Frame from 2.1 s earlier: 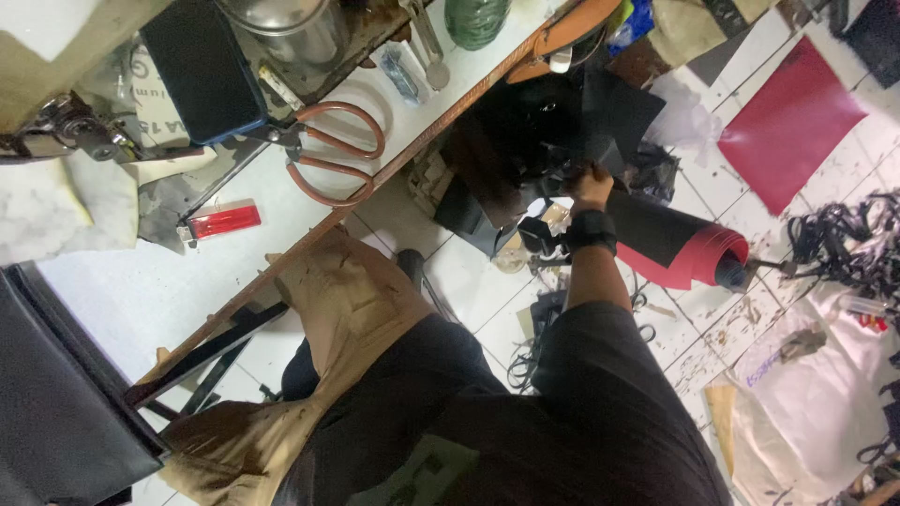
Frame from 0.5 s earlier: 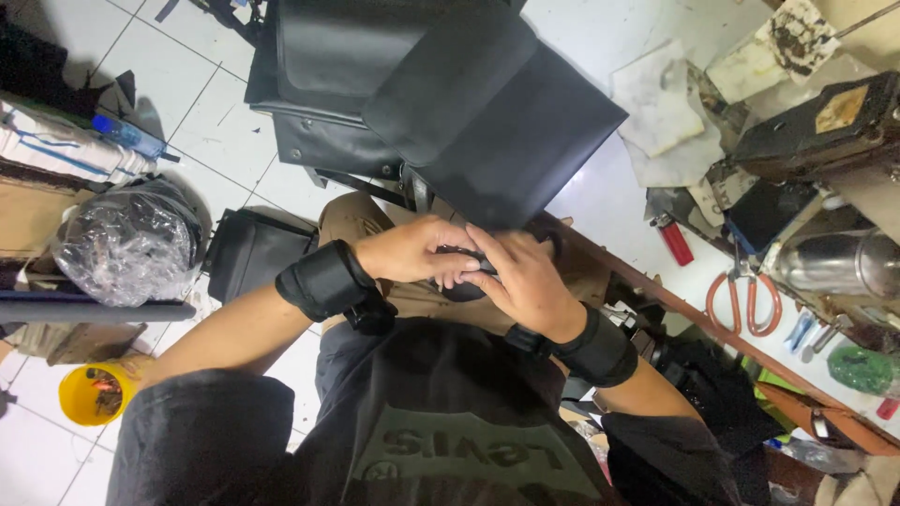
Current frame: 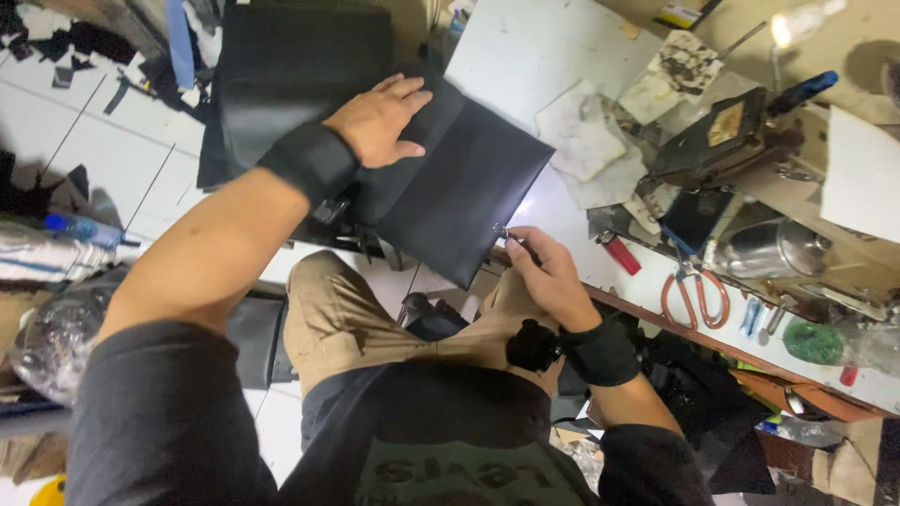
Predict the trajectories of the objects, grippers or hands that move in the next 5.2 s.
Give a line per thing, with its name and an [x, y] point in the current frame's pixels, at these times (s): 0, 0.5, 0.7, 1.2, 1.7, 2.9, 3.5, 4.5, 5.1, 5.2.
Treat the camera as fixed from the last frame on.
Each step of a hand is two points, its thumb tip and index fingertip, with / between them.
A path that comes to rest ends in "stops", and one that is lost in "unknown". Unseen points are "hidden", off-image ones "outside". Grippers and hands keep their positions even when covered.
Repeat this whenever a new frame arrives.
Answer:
black leather clutch wallet: [450, 176] [429, 179] [450, 126] [528, 113] [479, 144] [465, 138] [468, 134] [501, 111] [485, 131] [481, 132]
black wrist strap with metal zipper slider: [509, 236] [542, 226] [554, 220] [558, 212] [533, 200] [577, 181] [581, 184] [542, 241] [580, 231] [577, 235]
left hand: [420, 148]/[425, 93] [434, 114]/[428, 73] [458, 53]/[433, 18] [448, 205]/[454, 198] [430, 228]/[417, 222] [421, 240]/[403, 182] [448, 215]/[430, 169] [474, 135]/[465, 97] [494, 146]/[471, 108] [492, 145]/[463, 108]
right hand: [512, 245]/[507, 238] [546, 231]/[535, 229] [558, 224]/[546, 223] [562, 190]/[545, 193] [490, 202]/[505, 179] [517, 190]/[504, 172] [531, 182]/[517, 163] [543, 182]/[533, 181] [564, 151]/[542, 148] [562, 154]/[538, 145]

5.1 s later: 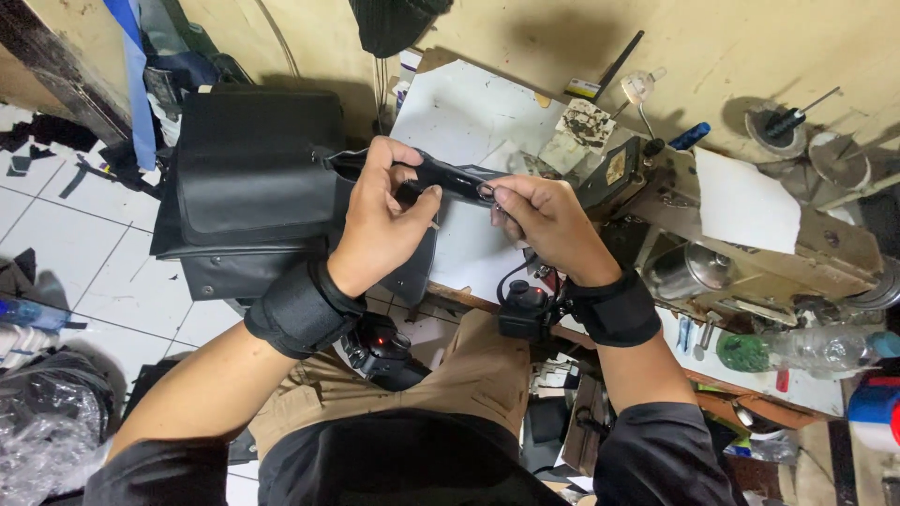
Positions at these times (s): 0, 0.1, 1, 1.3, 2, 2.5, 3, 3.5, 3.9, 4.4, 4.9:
black leather clutch wallet: [429, 180] [425, 181] [432, 180] [438, 179] [424, 180] [427, 180] [429, 178] [420, 175] [421, 176] [406, 174] [400, 178]
black wrist strap with metal zipper slider: [517, 260] [515, 263] [508, 266] [518, 267] [532, 286] [533, 289] [526, 276] [513, 224] [487, 213] [462, 223] [445, 224]
left hand: [437, 191]/[415, 161] [435, 191]/[408, 162] [459, 217]/[466, 203] [464, 221]/[472, 199] [468, 222]/[479, 200] [462, 224]/[471, 215] [463, 223]/[469, 208] [463, 214]/[472, 192] [461, 216]/[478, 186] [444, 218]/[448, 199] [433, 217]/[435, 204]
right hand: [496, 193]/[479, 192] [494, 195]/[475, 190] [478, 216]/[466, 227] [486, 218]/[474, 225] [483, 218]/[479, 246] [483, 224]/[478, 256] [490, 227]/[474, 234] [502, 225]/[496, 215] [490, 225]/[495, 212] [463, 235]/[466, 216] [450, 238]/[451, 218]

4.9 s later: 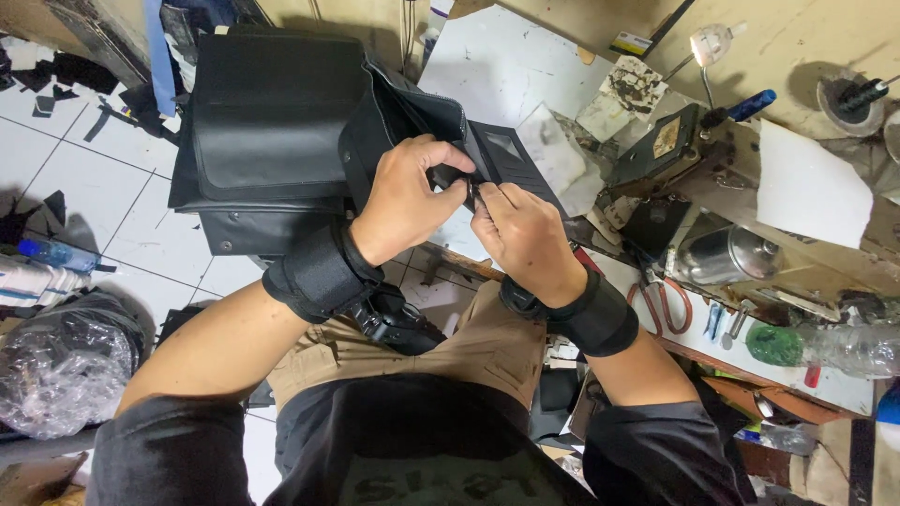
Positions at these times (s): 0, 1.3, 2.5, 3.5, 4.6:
black leather clutch wallet: [429, 141] [423, 135] [476, 182] [463, 193] [473, 165]
black wrist strap with metal zipper slider: [475, 194] [495, 164] [544, 269] [512, 305] [530, 248]
left hand: [462, 185]/[465, 171] [383, 129]/[356, 100] [369, 52]/[355, 60] [385, 41]/[393, 52] [369, 48]/[373, 62]
right hand: [479, 209]/[482, 188] [484, 175]/[489, 154] [562, 227]/[557, 204] [408, 102]/[380, 75] [487, 120]/[472, 114]

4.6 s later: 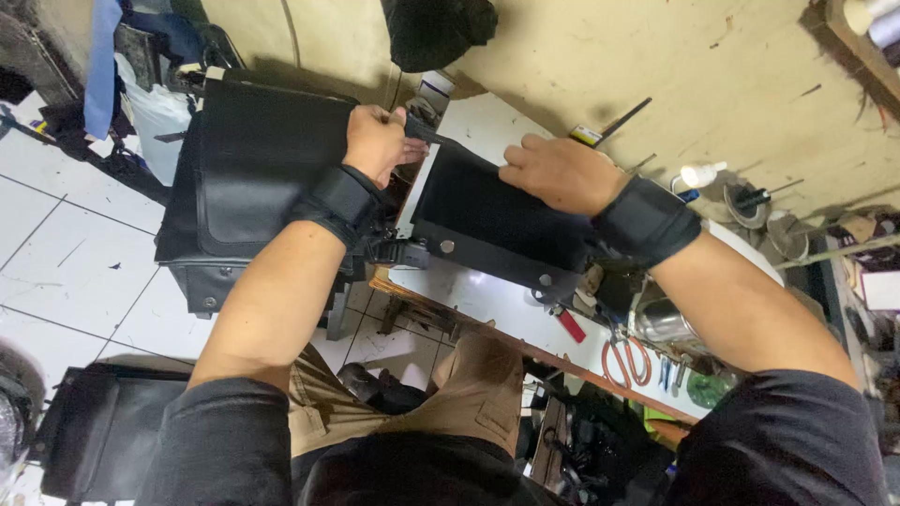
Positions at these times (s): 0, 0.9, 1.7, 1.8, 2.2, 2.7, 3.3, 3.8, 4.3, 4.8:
black leather clutch wallet: [499, 218] [493, 224] [514, 233] [517, 234] [531, 231] [527, 227] [533, 250] [500, 248] [481, 186] [471, 209]
black wrist strap with metal zipper slider: [548, 292] [536, 321] [568, 328] [576, 331] [587, 330] [583, 328] [571, 335] [566, 308] [560, 280] [553, 250]
left hand: [405, 108]/[405, 120] [435, 101]/[432, 93] [576, 240]/[565, 237] [578, 243]/[576, 234] [568, 288]/[601, 262] [562, 290]/[597, 259] [537, 254]/[554, 208] [465, 206]/[436, 191] [464, 174]/[463, 166] [455, 193]/[446, 189]
right hand: [527, 184]/[515, 178] [593, 254]/[578, 243] [605, 255]/[596, 241] [608, 255]/[598, 241] [615, 258]/[605, 243] [605, 257]/[601, 247] [621, 290]/[609, 274] [596, 264]/[598, 250] [559, 257]/[562, 235] [628, 271]/[654, 245]

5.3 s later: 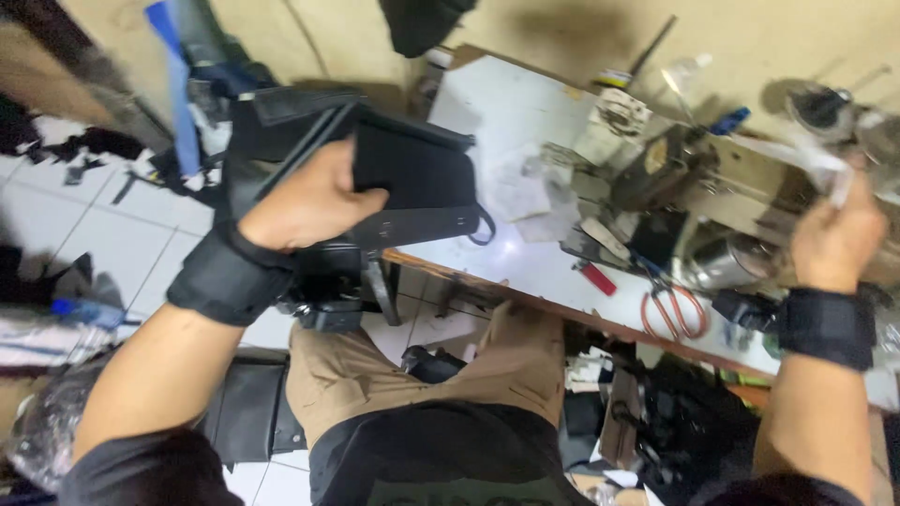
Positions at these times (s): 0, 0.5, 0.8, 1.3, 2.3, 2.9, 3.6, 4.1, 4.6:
black leather clutch wallet: [394, 176] [408, 181] [389, 185] [384, 190] [386, 225] [334, 248] [369, 244] [371, 228] [369, 209]
black wrist strap with metal zipper slider: [482, 225] [483, 212] [481, 208] [478, 210] hidden [445, 229] hidden hidden [490, 265]
stained white wiping cloth: [517, 186] [370, 146] [515, 172] [518, 172] [409, 113] [365, 254] [367, 152] [378, 134] [499, 194]
white sheet of paper: [802, 157] [771, 139] stops
left hand: [390, 199]/[393, 175] [373, 213]/[386, 176] [372, 214]/[389, 171] [356, 219]/[375, 169] [387, 274]/[391, 215] [288, 264]/[313, 265] [321, 225]/[330, 177] [326, 220]/[336, 180] [294, 213]/[298, 159]
right hand: [816, 183]/[827, 149] [407, 214]/[372, 186] [503, 205]/[473, 160] [484, 192]/[472, 158] [457, 187]/[407, 127] [399, 298]/[356, 284] [432, 198]/[377, 166] [464, 145]/[426, 116] [534, 182]/[507, 166]

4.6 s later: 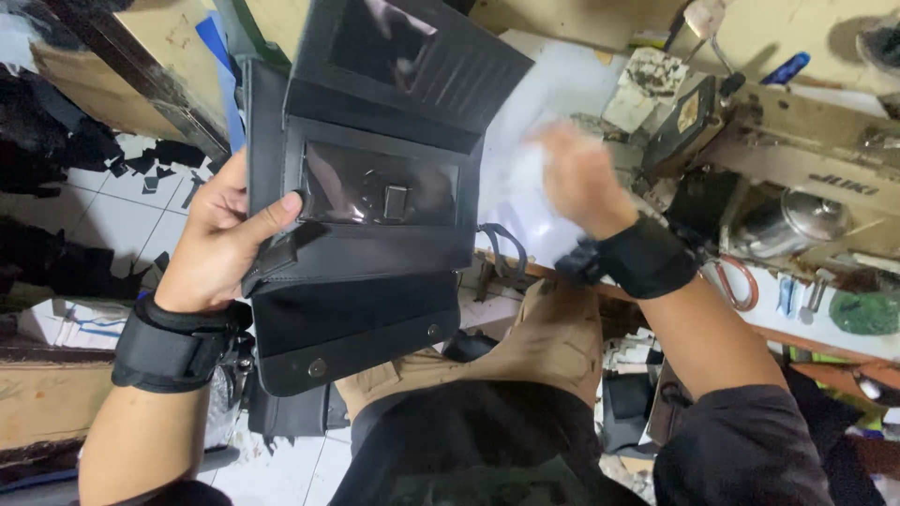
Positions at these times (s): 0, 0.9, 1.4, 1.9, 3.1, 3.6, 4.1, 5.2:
black leather clutch wallet: [377, 197] [368, 197] [381, 224] [356, 186] outside outside outside hidden
black wrist strap with metal zipper slider: [503, 250] [510, 242] [515, 239] [518, 237] hidden hidden hidden hidden
stained white wiping cloth: [523, 176] [542, 209] [390, 135] [577, 205] hidden hidden hidden [588, 199]
left hand: [302, 203]/[305, 151] [297, 211]/[288, 147] [321, 221]/[316, 163] [287, 219]/[277, 181] unknown
right hand: [558, 161]/[528, 146] [530, 194]/[512, 188] [484, 172]/[422, 146] [582, 201]/[582, 162] outside outside [768, 498]/[763, 489] [556, 265]/[561, 230]

